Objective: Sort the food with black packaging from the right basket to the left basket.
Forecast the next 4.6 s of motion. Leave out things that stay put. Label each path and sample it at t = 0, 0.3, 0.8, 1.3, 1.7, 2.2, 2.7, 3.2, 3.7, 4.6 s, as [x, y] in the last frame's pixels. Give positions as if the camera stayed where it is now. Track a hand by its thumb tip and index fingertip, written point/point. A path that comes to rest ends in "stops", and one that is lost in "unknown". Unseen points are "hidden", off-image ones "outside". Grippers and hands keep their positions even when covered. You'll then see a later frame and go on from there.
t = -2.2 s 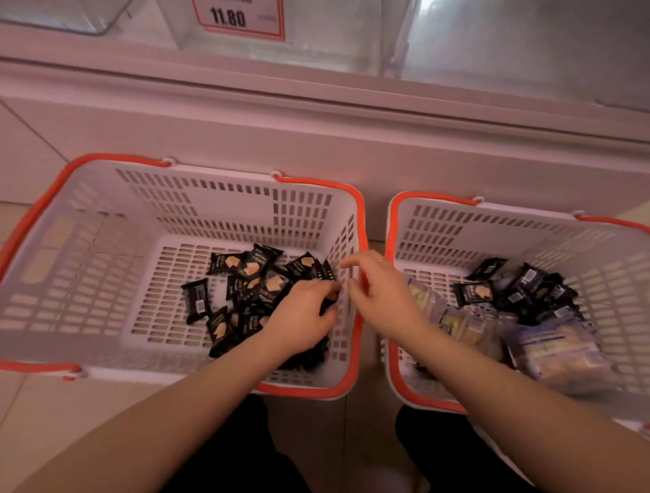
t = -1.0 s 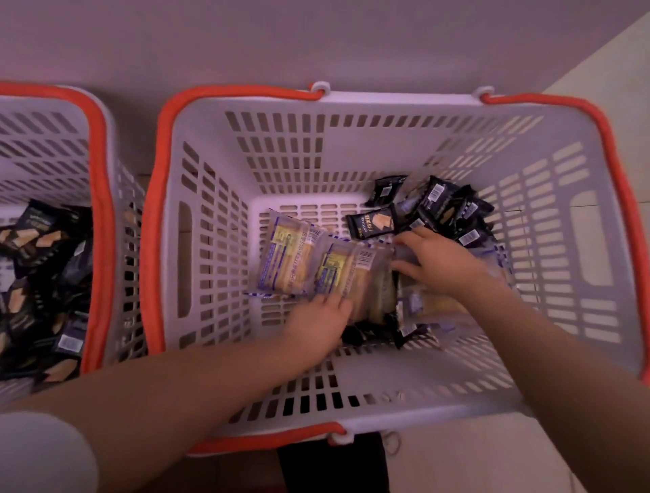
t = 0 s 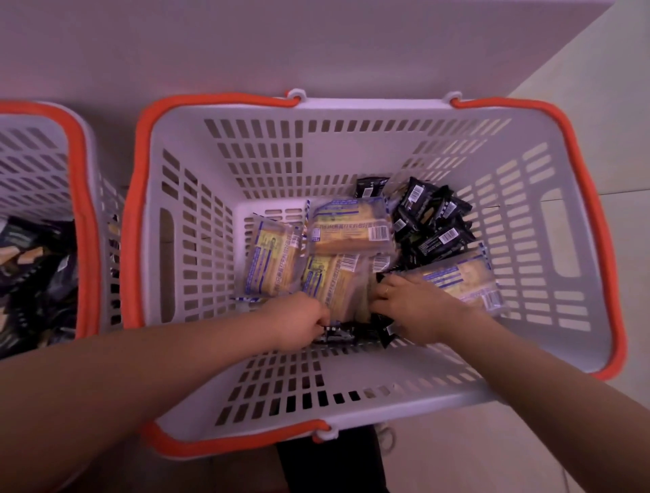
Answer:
clear-wrapped bread package: [462, 283] [462, 283] [462, 283] [462, 283] [462, 283] [462, 283] [462, 283] [462, 283] [441, 279] [328, 286]
bunch of black snack packets: [340, 333] [355, 335] [370, 333] [358, 309] [319, 260] [83, 281] outside outside hidden hidden
black snack packet: [384, 320] [396, 289] [410, 279] [392, 266] [378, 279] [249, 312] outside hidden hidden hidden
left hand: [322, 322]/[325, 323] [345, 314]/[347, 313] [370, 340]/[358, 306] [357, 321]/[355, 293] [324, 274]/[320, 254] [130, 277]/[133, 252] outside [70, 317]/[104, 279] [318, 286]/[315, 283] [315, 242]/[313, 220]
right hand: [390, 322]/[362, 303] [392, 298]/[389, 271] [407, 276]/[402, 256] [398, 266]/[399, 215] [389, 277]/[373, 258] [248, 264]/[244, 259] outside [227, 286]/[210, 273] [415, 307]/[422, 236] [408, 243]/[418, 211]

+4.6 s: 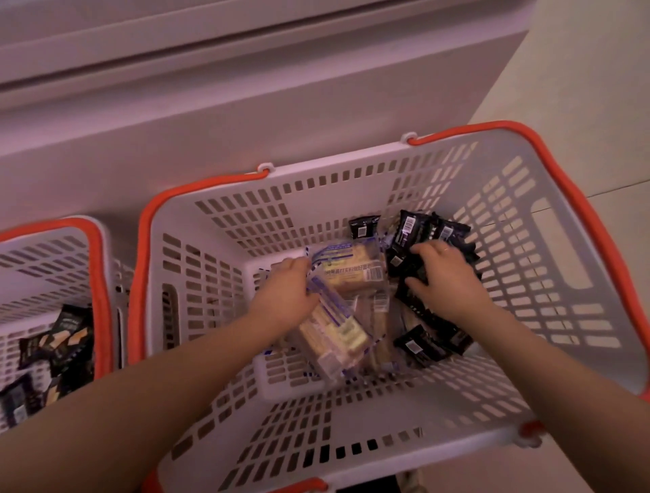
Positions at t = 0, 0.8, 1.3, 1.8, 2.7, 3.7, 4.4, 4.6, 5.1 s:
clear-wrapped bread package: [330, 330] [315, 329] stops
bunch of black snack packets: [427, 242] [428, 270] [425, 287] [379, 258] [70, 373] hidden hidden hidden hidden
bunch of black snack packets: [432, 341] [432, 341] [432, 341] [432, 341] [432, 341] [432, 341] [446, 337] [440, 343] [373, 311]
left hand: [312, 289]/[310, 268] [413, 245]/[448, 236] [412, 255]/[424, 256] [329, 237]/[323, 238] [50, 398]/[52, 358] [411, 345]/[416, 326] [424, 340]/[425, 302] [414, 343]/[414, 311] [384, 311]/[367, 290]
right hand: [404, 276]/[410, 243] [431, 295]/[451, 243] [434, 305]/[438, 272] [397, 251]/[393, 229] [63, 430]/[54, 341] [460, 324]/[440, 264] [452, 354]/[447, 308] [462, 344]/[434, 302] [452, 324]/[427, 301]

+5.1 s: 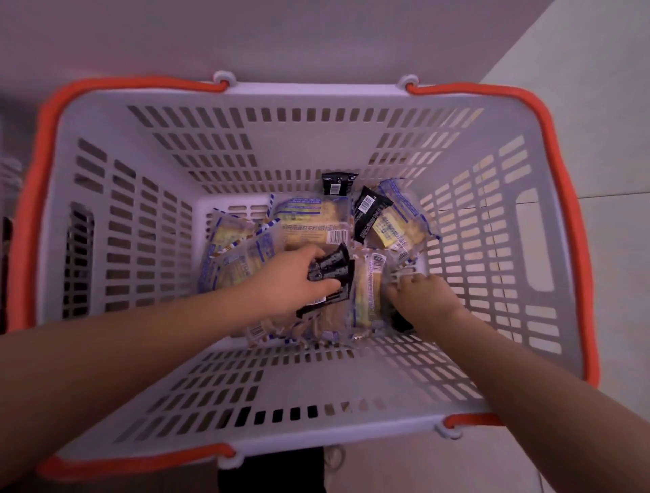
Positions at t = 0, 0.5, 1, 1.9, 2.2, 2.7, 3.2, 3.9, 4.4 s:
clear-wrapped bread package: [311, 222] [311, 222] [311, 222] [311, 222] [311, 222] [311, 222] [305, 221] [283, 228] [274, 235]
clear-wrapped bread package: [247, 262] [247, 262] [247, 262] [247, 262] [247, 262] [242, 322] [238, 314] stops
bunch of black snack packets: [330, 276] [250, 222] outside outside outside hidden hidden hidden hidden
black snack packet: [368, 209] [368, 209] [368, 209] [368, 209] [368, 209] [368, 209] [356, 196] [319, 190] [295, 188]
black snack packet: [338, 184] [338, 184] [338, 184] [338, 184] [338, 184] [338, 184] [338, 184] [305, 188] [284, 181]
left hand: [339, 279]/[328, 254] [186, 239]/[180, 215] outside outside [204, 271]/[223, 245] [275, 296]/[262, 281] [329, 256]/[333, 203] [292, 260]/[301, 239] [276, 203]/[273, 195]
right hand: [406, 302]/[387, 274] [258, 240]/[258, 205] outside [55, 228]/outside [307, 263]/[292, 259] [352, 227]/[358, 231] [342, 206]/[345, 216] [304, 195]/[336, 179] [286, 196]/[303, 180]

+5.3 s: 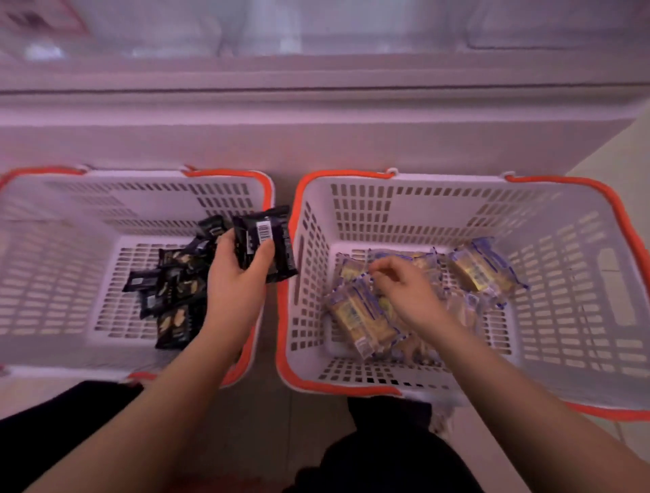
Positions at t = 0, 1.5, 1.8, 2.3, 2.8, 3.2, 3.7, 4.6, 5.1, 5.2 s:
clear-wrapped bread package: [406, 264] [401, 255] [404, 264] [401, 254] [398, 244] [388, 260] stops
clear-wrapped bread package: [361, 318] [361, 318] [361, 318] [361, 318] [361, 318] [361, 318] [361, 318] [361, 318] [348, 285] [350, 282]
clear-wrapped bread package: [407, 310] [407, 310] [407, 310] [407, 310] [407, 310] [407, 310] [407, 310] [407, 310] [391, 313] [382, 309]
clear-wrapped bread package: [435, 329] [435, 329] [435, 329] [435, 329] [435, 329] [435, 329] [435, 329] [435, 329] [408, 314] [399, 307]
black snack packet: hidden hidden hidden [402, 281] [432, 261] [425, 282] [223, 275] hidden hidden hidden
left hand: [268, 240]/[259, 224] [402, 272]/[400, 244] [373, 267]/[373, 260] [390, 265]/[389, 250] [375, 241]/[372, 238] [409, 246]/[413, 240] [223, 274]/[216, 276] [421, 344]/[420, 295] [392, 318]/[393, 280] [381, 319]/[381, 277]
right hand: [374, 271]/[367, 268] [429, 252]/[417, 253] [436, 271]/[431, 262] [423, 278]/[423, 276] [440, 269]/[449, 275] [442, 288]/[462, 286] [347, 270]/[341, 283] [448, 311]/[459, 318] [408, 308]/[420, 306] [388, 322]/[413, 297]

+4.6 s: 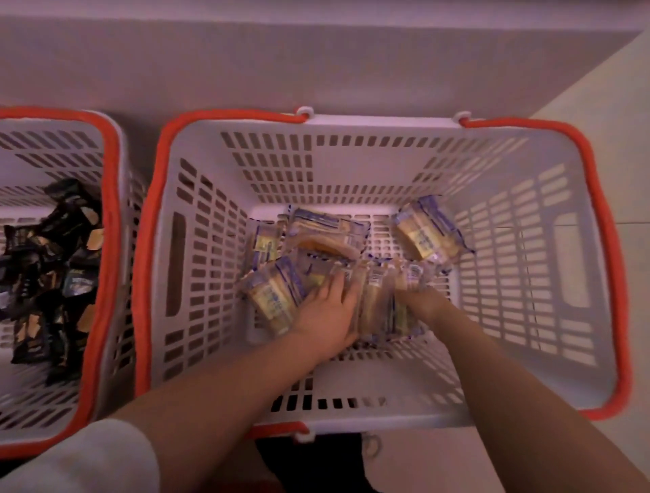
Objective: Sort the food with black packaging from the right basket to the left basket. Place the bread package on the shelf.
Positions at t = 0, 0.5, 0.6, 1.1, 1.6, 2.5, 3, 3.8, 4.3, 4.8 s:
white shopping basket with orange handles: [59, 280] [59, 280] [59, 280] [59, 280] [59, 280] outside outside outside stops
white shopping basket with orange handles: [376, 272] [376, 272] [376, 272] [376, 272] [376, 272] [376, 272] [376, 272] [388, 267] [233, 266] [214, 273]
clear-wrapped bread package: [276, 293] [266, 267] [267, 262] [151, 291] stops
clear-wrapped bread package: [330, 285] [316, 300] [304, 296] [320, 297] [188, 298] stops
clear-wrapped bread package: [376, 300] [339, 298] [328, 290] [347, 292] [167, 338] stops
left hand: [357, 329]/[357, 272] [322, 304]/[325, 257] [307, 307]/[308, 255] [312, 310]/[319, 265] [92, 444]/[86, 372] outside outside [225, 419]/[225, 379] [19, 431]/[30, 407] outside
right hand: [389, 287]/[401, 291] [340, 293]/[356, 287] [315, 312]/[349, 274] [370, 288]/[386, 273] [56, 355]/[98, 341] outside outside [385, 401]/[362, 358] [190, 421]/[167, 391] [85, 240]/[82, 203]

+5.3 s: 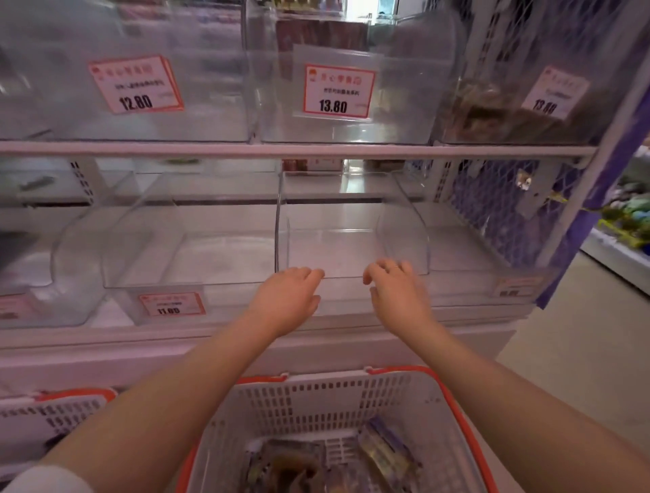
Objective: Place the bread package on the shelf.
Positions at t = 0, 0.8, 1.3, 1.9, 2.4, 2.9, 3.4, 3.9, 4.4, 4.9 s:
clear plastic shelf bin: [350, 249] [366, 290] [360, 303] stops
clear-wrapped bread package: outside outside outside outside outside [315, 435] [323, 377] [274, 318] [274, 317] [334, 265]
left hand: [317, 289]/[320, 269] [317, 318]/[315, 309] [293, 463]/[293, 452] outside [303, 474]/[292, 460] [291, 441]/[291, 412] [260, 395]/[273, 384] [191, 337]/[218, 338] [197, 339]/[225, 339] [263, 273]/[271, 265]
right hand: [379, 283]/[363, 271] [391, 314]/[385, 311] [366, 457]/[361, 451] outside outside/[310, 486] [374, 469]/[384, 422] [390, 375]/[392, 395] [459, 330]/[457, 343] [343, 352]/[303, 346] [340, 278]/[355, 248]

